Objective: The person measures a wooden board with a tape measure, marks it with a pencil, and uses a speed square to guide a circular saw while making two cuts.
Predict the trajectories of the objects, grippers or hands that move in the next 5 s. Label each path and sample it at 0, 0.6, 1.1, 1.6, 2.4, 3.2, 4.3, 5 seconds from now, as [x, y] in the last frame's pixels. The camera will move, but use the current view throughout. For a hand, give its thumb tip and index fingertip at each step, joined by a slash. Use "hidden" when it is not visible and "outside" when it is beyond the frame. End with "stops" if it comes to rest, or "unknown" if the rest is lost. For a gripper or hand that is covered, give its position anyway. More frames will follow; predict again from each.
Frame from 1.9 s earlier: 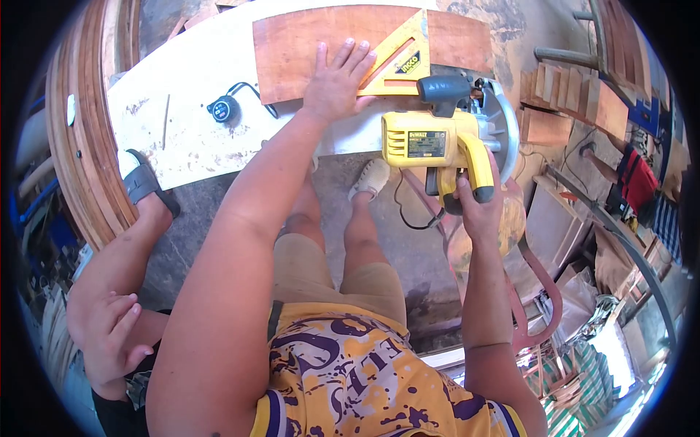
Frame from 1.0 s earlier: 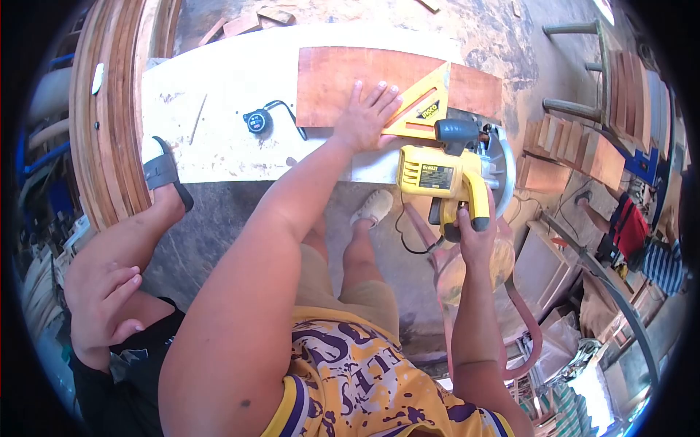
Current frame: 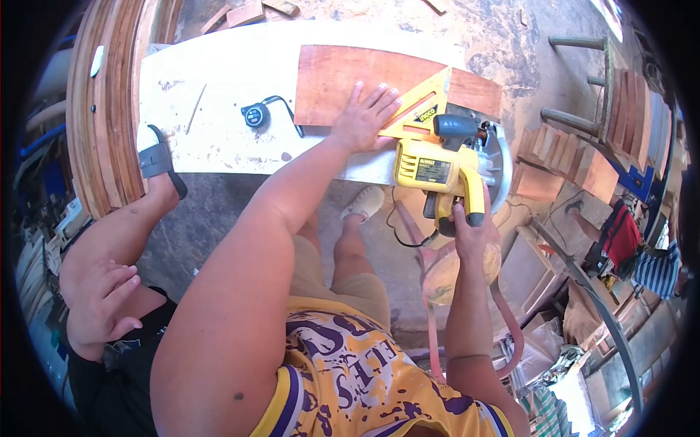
yellow circular saw: [453, 167] [455, 160] [456, 158] [456, 157] [457, 155] [459, 158] [470, 167] [457, 161]

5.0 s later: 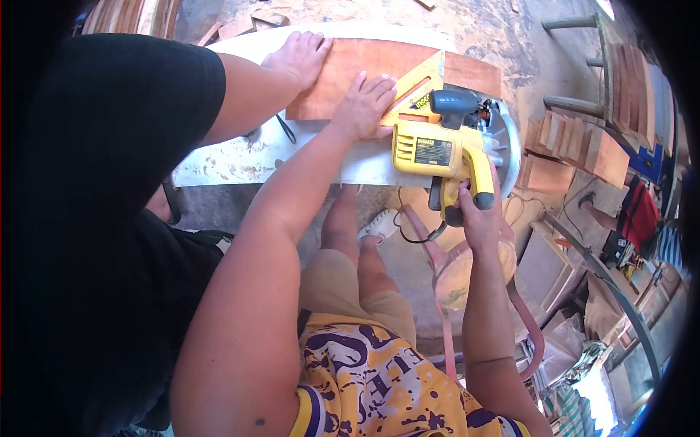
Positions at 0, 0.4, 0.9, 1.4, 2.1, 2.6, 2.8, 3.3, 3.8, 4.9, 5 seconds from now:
yellow circular saw: [456, 149] [458, 149] [472, 149] [492, 173] [491, 165] [490, 167] [491, 164] [489, 162] [489, 158] [490, 149] [491, 150]
yellow speed square: [418, 93] [418, 93] [417, 83] [416, 63] [425, 65] [415, 55] [415, 54] [419, 54] [426, 59] hidden hidden
left hand: [391, 126]/[394, 91] [391, 127]/[398, 87] [378, 117]/[400, 79] [382, 113]/[392, 79] [390, 118]/[402, 85] [373, 113]/[381, 82] [374, 115]/[378, 81] [372, 122]/[388, 90] [382, 126]/[395, 89] [383, 130]/[394, 87] [385, 132]/[397, 89]
right hand: [462, 190]/[483, 160] [460, 188]/[483, 159] [463, 187]/[489, 160] [464, 195]/[491, 162] [462, 188]/[493, 157] [461, 191]/[487, 156] [464, 187]/[489, 152] [459, 186]/[486, 149] [459, 182]/[486, 146] [461, 171]/[486, 136] [463, 170]/[486, 137]

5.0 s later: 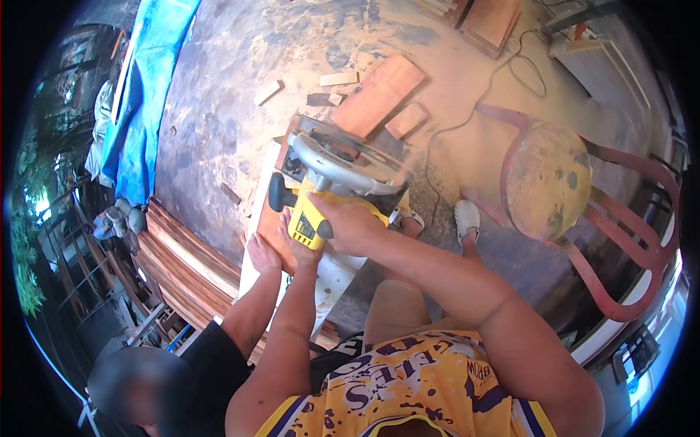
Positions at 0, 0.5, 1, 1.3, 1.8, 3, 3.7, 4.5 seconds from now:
yellow circular saw: [332, 187] [328, 185] [315, 190] [308, 192] [314, 188] [296, 204] [288, 203] [309, 210]
right hand: [330, 233]/[314, 194] [326, 236]/[311, 194] [328, 235]/[308, 194] [323, 231]/[303, 191] [318, 233]/[306, 191] [313, 222]/[294, 188] [312, 220]/[294, 190] [346, 237]/[328, 206]

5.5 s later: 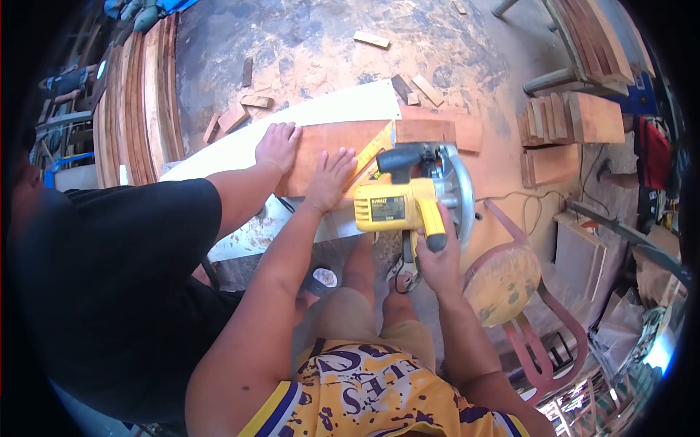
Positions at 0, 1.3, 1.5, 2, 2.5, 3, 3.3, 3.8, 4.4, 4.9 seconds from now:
yellow circular saw: [418, 199] [415, 220] [416, 222] [418, 226] [435, 228] [432, 226] [421, 218] [419, 206] [462, 289] [446, 281]
yellow speed square: [374, 153] [416, 180] [420, 182] [421, 183] [420, 172] [410, 168] [388, 159] [380, 150] [388, 181] [400, 197]
left hand: [354, 192]/[354, 158] [357, 193]/[356, 156] [355, 192]/[357, 156] [353, 192]/[361, 158] [354, 185]/[357, 153] [361, 186]/[359, 154] [360, 186]/[360, 152] [360, 190]/[361, 154] [359, 191]/[359, 151] [374, 202]/[381, 155]
right hand: [421, 232]/[437, 202] [412, 269]/[430, 245] [413, 271]/[429, 249] [408, 283]/[423, 260] [408, 272]/[437, 242] [423, 256]/[445, 222] [427, 247]/[444, 216] [427, 238]/[445, 209] [457, 321]/[478, 293] [447, 318]/[466, 291]

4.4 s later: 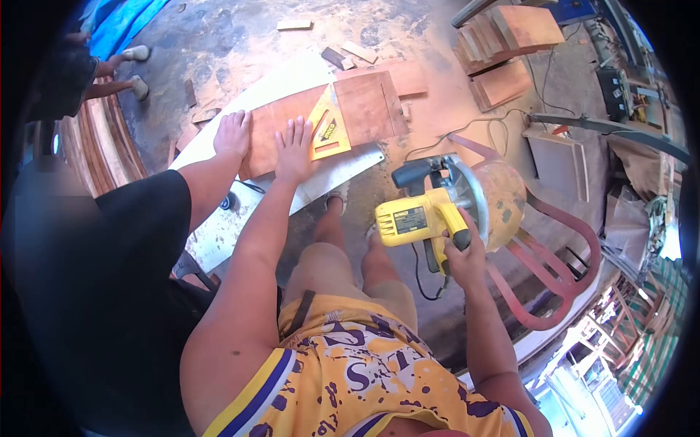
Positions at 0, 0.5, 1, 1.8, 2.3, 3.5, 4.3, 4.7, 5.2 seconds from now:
yellow circular saw: [440, 211] [422, 209] [439, 203] [387, 145] [375, 149] stops
yellow speed square: [328, 129] [339, 135] [339, 135] [318, 107] [295, 115] [290, 120] [293, 125] [295, 125] [289, 131]
left hand: [318, 158]/[306, 121] [335, 162]/[327, 117] unknown
right hand: [446, 243]/[457, 210] [436, 244]/[446, 213] [448, 241]/[459, 211] [407, 183]/[413, 145] [400, 181]/[404, 146] stops

